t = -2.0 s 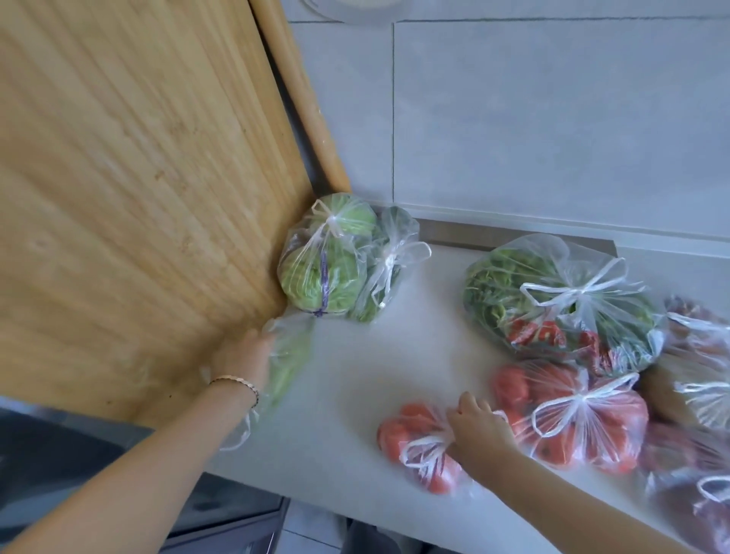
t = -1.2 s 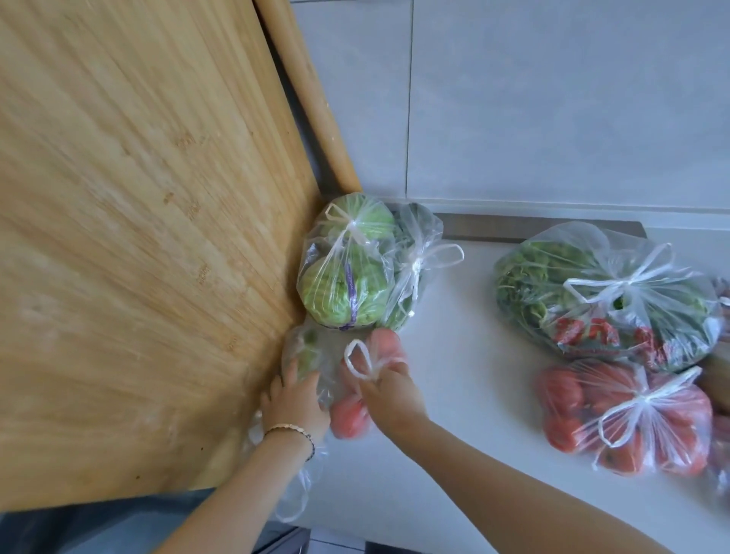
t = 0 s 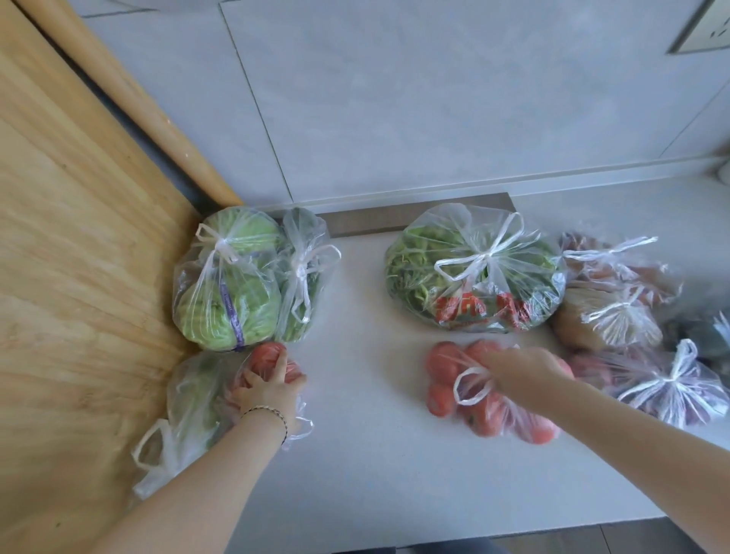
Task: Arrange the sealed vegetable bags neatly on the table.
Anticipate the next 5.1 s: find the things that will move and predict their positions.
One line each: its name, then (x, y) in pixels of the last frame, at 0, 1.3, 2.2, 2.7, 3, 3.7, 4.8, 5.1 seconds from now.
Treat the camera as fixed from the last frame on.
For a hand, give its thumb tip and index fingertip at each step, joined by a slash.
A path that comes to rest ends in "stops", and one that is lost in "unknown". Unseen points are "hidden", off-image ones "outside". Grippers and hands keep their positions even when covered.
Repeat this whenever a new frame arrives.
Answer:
large bag of tomatoes: (496, 391) (344, 379) stops
bag of green and red peppers: (474, 270) (474, 271) (360, 254) (356, 268) (349, 264) stops
bag of carrots: (610, 263) (610, 263) (610, 263) (610, 263) (610, 263) (630, 255) (501, 246) (462, 240)
bag of potatoes: (605, 318) (605, 318) (605, 318) (605, 318) (605, 318) (603, 321) (579, 305) (537, 293)
left hand: (311, 421)/(308, 378) (322, 278)/(343, 248) (285, 279)/(291, 260) (282, 281)/(292, 263) (297, 271)/(304, 260) (604, 261)/(609, 249) (487, 210)/(493, 221) (434, 210)/(447, 207)
right hand: (486, 365)/(479, 346) (463, 279)/(486, 256) (359, 226)/(355, 235) (364, 301)/(382, 274) (385, 296)/(379, 274) (625, 319)/(607, 286) (588, 282)/(606, 297) (556, 278)/(567, 293)

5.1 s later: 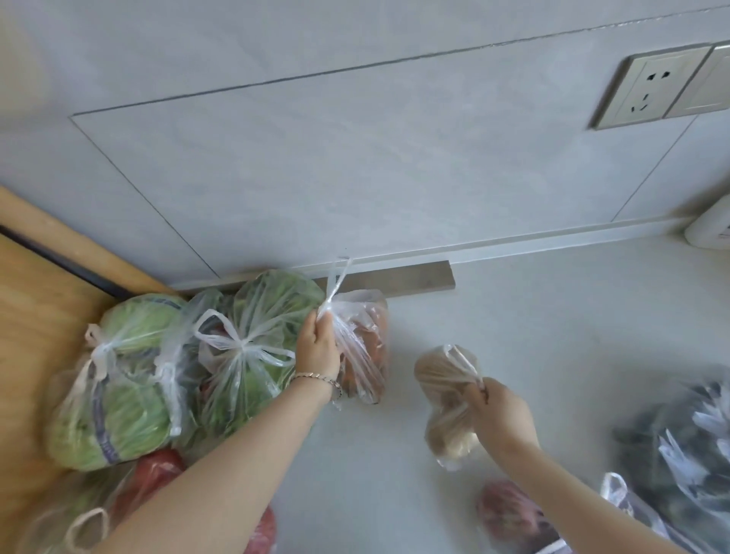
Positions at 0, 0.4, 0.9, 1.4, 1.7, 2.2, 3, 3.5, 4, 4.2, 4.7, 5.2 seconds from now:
bag of potatoes: (449, 402) (412, 341) (411, 330) stops
bag of red onions: (530, 516) (530, 516) (530, 516) (530, 516) (543, 537) (562, 536) (469, 331) (484, 333) stops
large bag of dark vegetables: (681, 457) (681, 457) (681, 457) (681, 457) (681, 457) (681, 457) (681, 457) (724, 467) (704, 466) (719, 475) (506, 510) (414, 463)
left hand: (327, 311)/(340, 309) (348, 342)/(347, 354) (370, 404)/(368, 357) (346, 383)/(357, 351) (380, 433)/(384, 419) (385, 451)/(386, 433) (373, 430)/(377, 414) (516, 435)/(517, 432) (540, 441)/(540, 442) (517, 446)/(520, 447) (446, 477)/(421, 425) outside/(321, 458)
right hand: (471, 385)/(478, 409) (423, 335)/(427, 351) (406, 353)/(420, 336) (455, 385)/(451, 371) outside/(547, 454) (597, 488)/(599, 517) (492, 314)/(489, 325) outside outside outside (575, 512)/(604, 540) (378, 468)/(376, 458)

